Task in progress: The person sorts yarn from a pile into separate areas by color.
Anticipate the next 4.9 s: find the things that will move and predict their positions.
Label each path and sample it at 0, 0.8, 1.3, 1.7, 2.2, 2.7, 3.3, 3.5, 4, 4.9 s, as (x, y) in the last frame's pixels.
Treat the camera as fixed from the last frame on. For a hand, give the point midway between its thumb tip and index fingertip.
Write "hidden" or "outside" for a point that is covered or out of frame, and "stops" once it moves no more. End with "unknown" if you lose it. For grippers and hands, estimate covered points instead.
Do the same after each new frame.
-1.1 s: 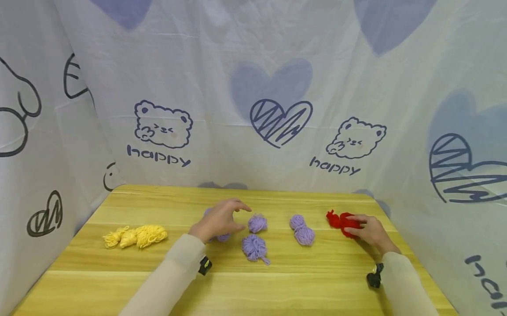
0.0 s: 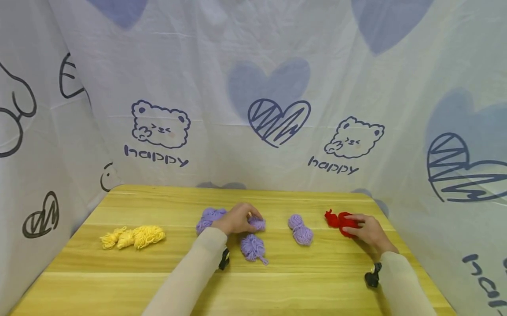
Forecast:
small purple yarn ball: (257, 224) (246, 224) (244, 226) (243, 226) (243, 222) stops
left hand: (258, 222) (246, 221) (244, 223) (243, 220) (251, 220) (254, 232) (254, 238) (254, 241) (255, 243) (255, 245)

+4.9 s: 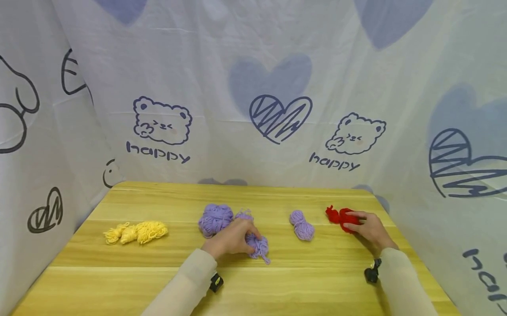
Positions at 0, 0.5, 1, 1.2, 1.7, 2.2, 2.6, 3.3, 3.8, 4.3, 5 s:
purple yarn ball with loose tail: (257, 246) (259, 245) (263, 237) (264, 234) (266, 227) stops
left hand: (256, 241) (256, 239) (260, 232) (261, 229) (263, 222) (264, 219) (265, 219) (265, 220) (264, 220) (269, 210) (284, 214)

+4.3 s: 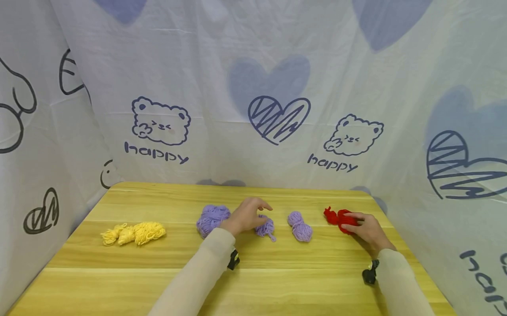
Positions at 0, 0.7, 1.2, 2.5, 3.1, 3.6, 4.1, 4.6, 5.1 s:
oblong purple yarn skein: (299, 226) (299, 226) (299, 226) (301, 230) (301, 231) (297, 228) (285, 223) stops
left hand: (268, 211) (283, 215) (295, 220) (299, 229) (295, 230) (290, 226) (281, 221) stops

